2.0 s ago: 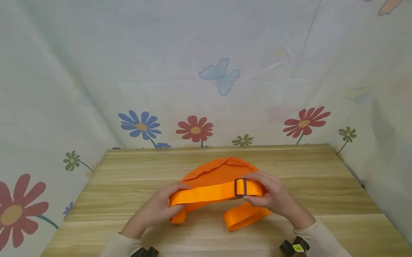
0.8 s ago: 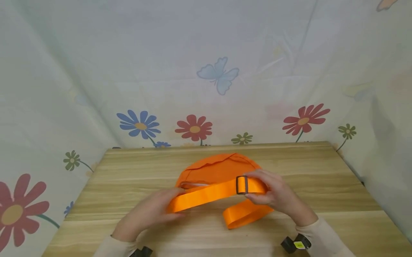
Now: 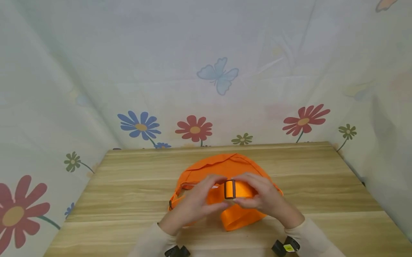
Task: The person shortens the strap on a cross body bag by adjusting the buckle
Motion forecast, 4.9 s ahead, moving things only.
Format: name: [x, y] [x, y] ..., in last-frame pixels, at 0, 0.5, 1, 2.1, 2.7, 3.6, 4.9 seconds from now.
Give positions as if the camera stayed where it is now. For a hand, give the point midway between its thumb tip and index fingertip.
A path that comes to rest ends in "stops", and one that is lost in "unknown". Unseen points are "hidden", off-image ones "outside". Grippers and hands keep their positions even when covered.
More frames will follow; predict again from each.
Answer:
left hand: [225, 190] [217, 191] [217, 188] [219, 186] [220, 188] [213, 185] [216, 186]

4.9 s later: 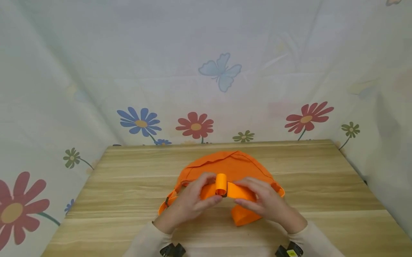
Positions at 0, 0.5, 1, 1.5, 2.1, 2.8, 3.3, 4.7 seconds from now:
left hand: [217, 185] [219, 191] [220, 197] [214, 194] [200, 194] [198, 197] [226, 191] [218, 189]

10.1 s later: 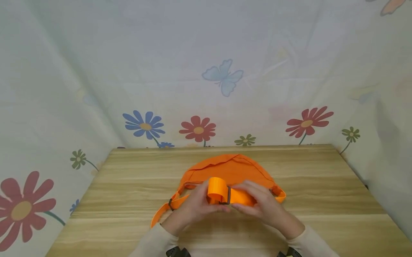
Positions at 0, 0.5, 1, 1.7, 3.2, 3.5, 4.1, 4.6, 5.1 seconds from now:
left hand: [223, 195] [226, 197] [222, 195] [213, 192] [202, 197] [227, 195] [226, 193] [222, 191] [222, 187]
right hand: [226, 196] [225, 196] [225, 196] [232, 193] [241, 189] [239, 188] [238, 192] [242, 194] [238, 193]

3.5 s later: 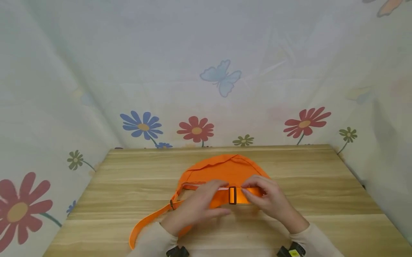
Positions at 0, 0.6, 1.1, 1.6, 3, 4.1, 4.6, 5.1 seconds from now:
left hand: [225, 195] [224, 194] [220, 191] [219, 188] [225, 185] [226, 182] [230, 188] [232, 192]

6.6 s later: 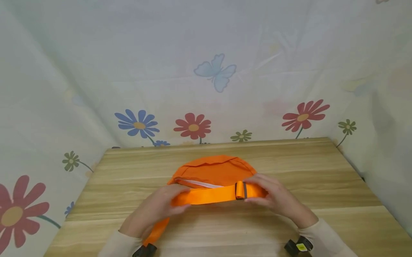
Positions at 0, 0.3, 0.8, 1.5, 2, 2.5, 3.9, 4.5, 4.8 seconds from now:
left hand: [187, 197] [182, 196] [231, 193] [229, 185] [230, 186] [236, 187] [225, 189] [235, 190] [230, 192]

